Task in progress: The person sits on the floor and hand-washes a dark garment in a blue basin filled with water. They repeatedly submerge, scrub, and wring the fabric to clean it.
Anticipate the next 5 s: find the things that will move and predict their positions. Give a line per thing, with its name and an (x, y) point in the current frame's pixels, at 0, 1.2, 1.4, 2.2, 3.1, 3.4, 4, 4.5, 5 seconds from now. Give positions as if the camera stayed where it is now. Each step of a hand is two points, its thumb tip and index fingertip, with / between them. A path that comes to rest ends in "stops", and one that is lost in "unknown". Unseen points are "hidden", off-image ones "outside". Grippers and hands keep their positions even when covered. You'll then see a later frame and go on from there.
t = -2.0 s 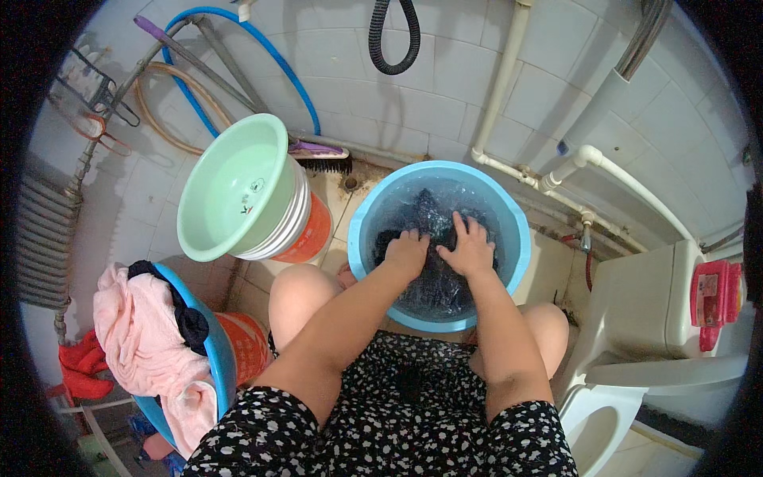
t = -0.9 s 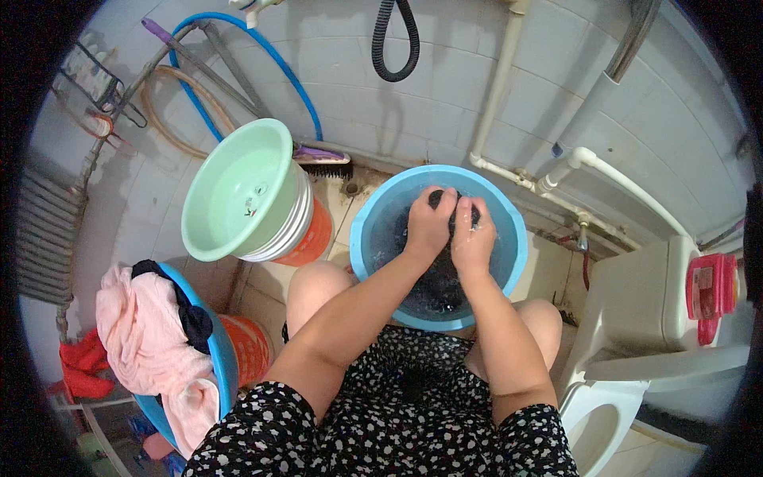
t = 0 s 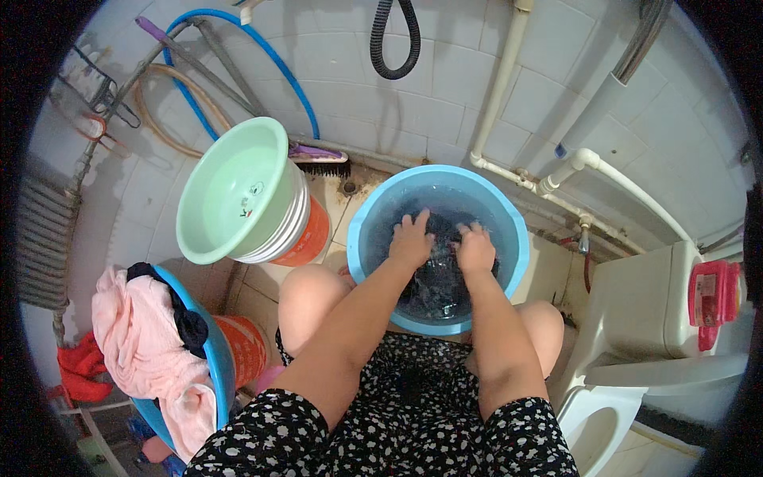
black garment: (439, 260) (462, 247) (440, 232) (433, 223) (431, 220) (429, 236) (435, 226) (449, 218) (464, 239)
left hand: (432, 235)/(422, 209) (454, 222)/(444, 205) (414, 210)/(408, 194) (420, 220)/(442, 184) (399, 183)/(389, 168) (403, 230)/(413, 197) (414, 189)/(394, 181) (441, 191)/(434, 168) (457, 209)/(445, 198)
right hand: (455, 245)/(460, 226) (492, 185)/(491, 193) (483, 193)/(490, 196) (444, 263)/(445, 213) (485, 221)/(487, 185) (433, 262)/(457, 217) (459, 227)/(455, 201) (471, 223)/(475, 181) (488, 220)/(483, 201)

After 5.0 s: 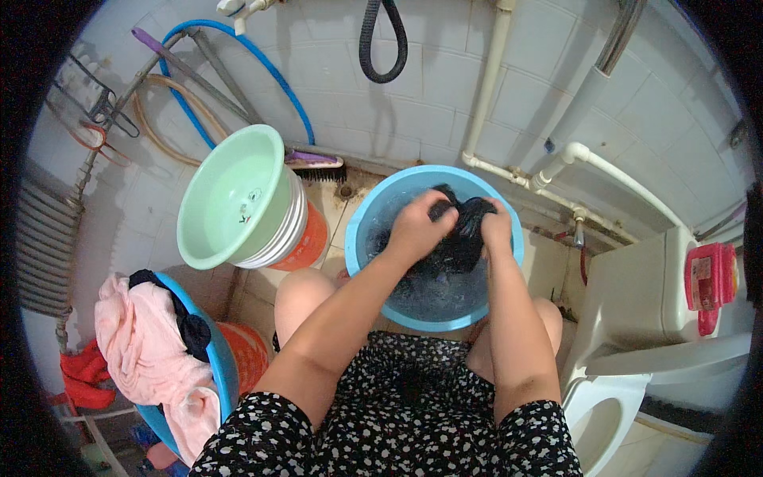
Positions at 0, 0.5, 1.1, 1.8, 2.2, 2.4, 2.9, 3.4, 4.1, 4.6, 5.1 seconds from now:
black garment: (459, 238) (429, 244) (429, 218) (446, 237) (427, 244) (433, 248) (428, 236) (441, 237) (434, 249) (415, 238) (438, 230)
left hand: (450, 208)/(439, 199) (414, 252)/(409, 218) (422, 176)/(416, 167) (435, 203)/(436, 207) (415, 241)/(405, 218) (416, 241)/(407, 222) (421, 187)/(438, 194) (433, 200)/(446, 205) (412, 250)/(407, 219) (413, 189)/(415, 192) (430, 201)/(436, 198)
right hand: (482, 219)/(477, 201) (432, 251)/(452, 223) (421, 247)/(438, 191) (483, 193)/(488, 198) (438, 263)/(443, 225) (444, 251)/(451, 231) (420, 256)/(425, 222) (453, 193)/(459, 198) (449, 255)/(467, 226) (424, 263)/(426, 231) (446, 205)/(453, 197)

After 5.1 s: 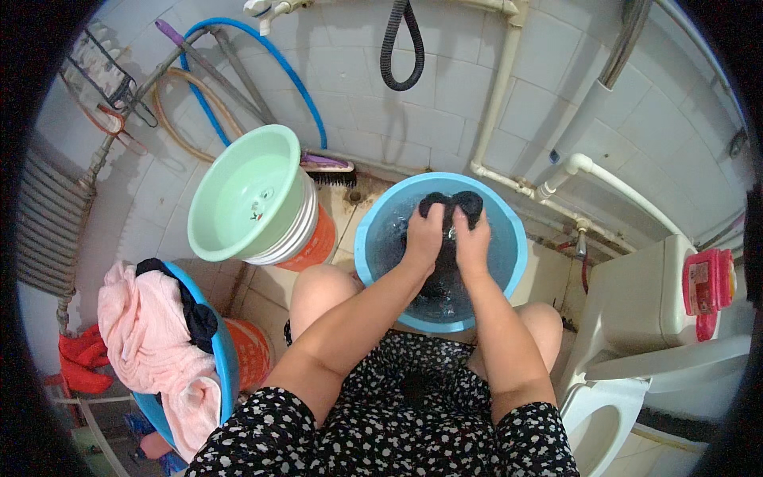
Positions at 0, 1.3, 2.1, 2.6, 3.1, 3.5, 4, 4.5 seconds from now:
black garment: (447, 233) (427, 221) (433, 257) (434, 228) (437, 206) (435, 221) (449, 209) (455, 227)
left hand: (440, 204)/(446, 202) (404, 214)/(423, 189) (410, 245)/(422, 219) (413, 223)/(446, 179) (393, 195)/(418, 166) (419, 176)/(433, 175) (429, 173)/(442, 179) (455, 191)/(453, 185)
right hand: (455, 209)/(462, 202) (457, 250)/(458, 223) (446, 253)/(472, 227) (454, 248)/(470, 227) (490, 191)/(498, 165) (447, 247)/(462, 184) (433, 208)/(456, 186) (488, 188)/(471, 191)

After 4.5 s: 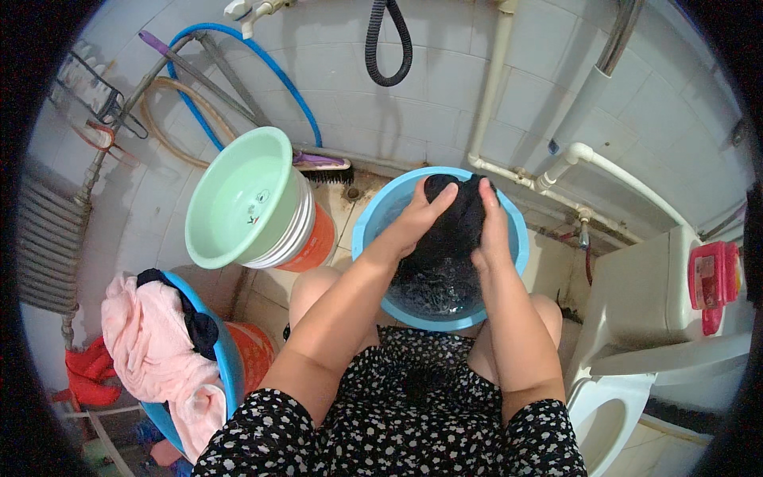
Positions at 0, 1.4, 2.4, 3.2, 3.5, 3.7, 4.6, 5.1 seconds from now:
black garment: (453, 224) (434, 235) (443, 239) (447, 213) (477, 198) (472, 195) (441, 266) (459, 236)
left hand: (451, 188)/(450, 181) (410, 195)/(411, 199) (427, 187)/(441, 191) (394, 170)/(410, 156) (402, 181)/(434, 147) (414, 174)/(428, 150) (389, 167)/(376, 143) (409, 205)/(403, 194)
right hand: (486, 182)/(469, 186) (457, 210)/(465, 201) (468, 202)/(468, 206) (477, 215)/(483, 184) (530, 158)/(528, 111) (536, 155)/(524, 97) (453, 264)/(458, 231) (493, 205)/(497, 184)

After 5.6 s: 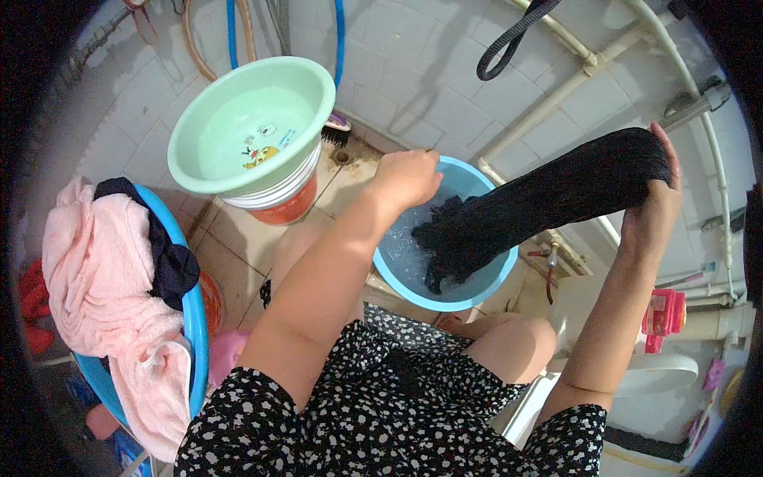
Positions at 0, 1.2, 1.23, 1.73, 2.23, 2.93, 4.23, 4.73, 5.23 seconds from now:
black garment: (536, 200) (429, 253) (427, 252) (481, 216) (528, 207) (478, 211) (473, 230) (464, 204) (476, 226)
left hand: (438, 176)/(432, 162) (437, 186)/(429, 176) (436, 187)/(428, 178) (471, 211)/(472, 167) (520, 228)/(515, 162) (485, 204)/(489, 202) (466, 214)/(496, 186) (475, 185)/(473, 186) (469, 253)/(490, 202)
right hand: (636, 177)/(647, 124) (432, 236)/(430, 217) (432, 235)/(430, 217) (515, 210)/(523, 179) (575, 200)/(581, 164) (498, 238)/(520, 199) (489, 230)/(477, 213) (488, 230)/(520, 183) (497, 234)/(503, 201)

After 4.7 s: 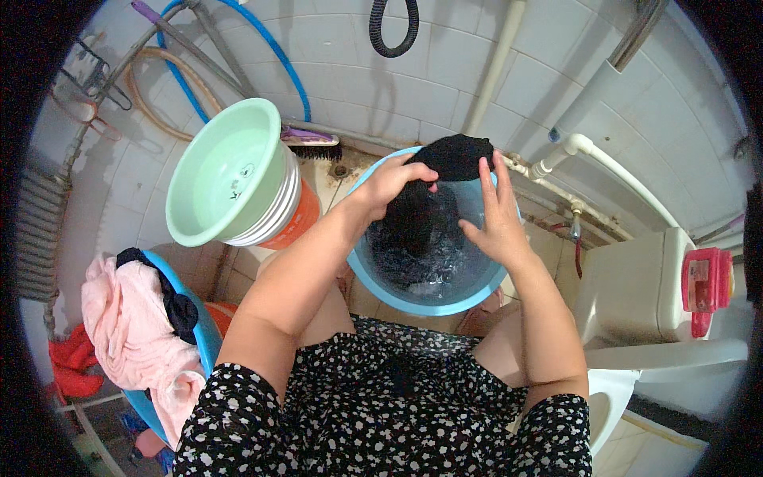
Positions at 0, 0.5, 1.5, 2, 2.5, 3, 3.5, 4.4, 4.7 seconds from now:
black garment: (429, 197) (450, 218) (451, 217) (427, 171) (437, 155) (472, 184) (458, 179) (408, 184) (384, 183)
left hand: (434, 174)/(438, 174) (441, 252)/(461, 186) (441, 215)/(457, 185) (433, 166)/(410, 133) (449, 176)/(428, 118) (471, 205)/(482, 143) (470, 208)/(472, 147) (394, 123)/(409, 120) (333, 102)/(354, 100)
right hand: (470, 219)/(485, 157) (484, 220)/(480, 181) (464, 240)/(446, 231) (463, 194)/(498, 164) (406, 217)/(445, 154) (416, 230)/(420, 211) (435, 229)/(433, 195) (448, 216)/(451, 192) (451, 217)/(458, 214)

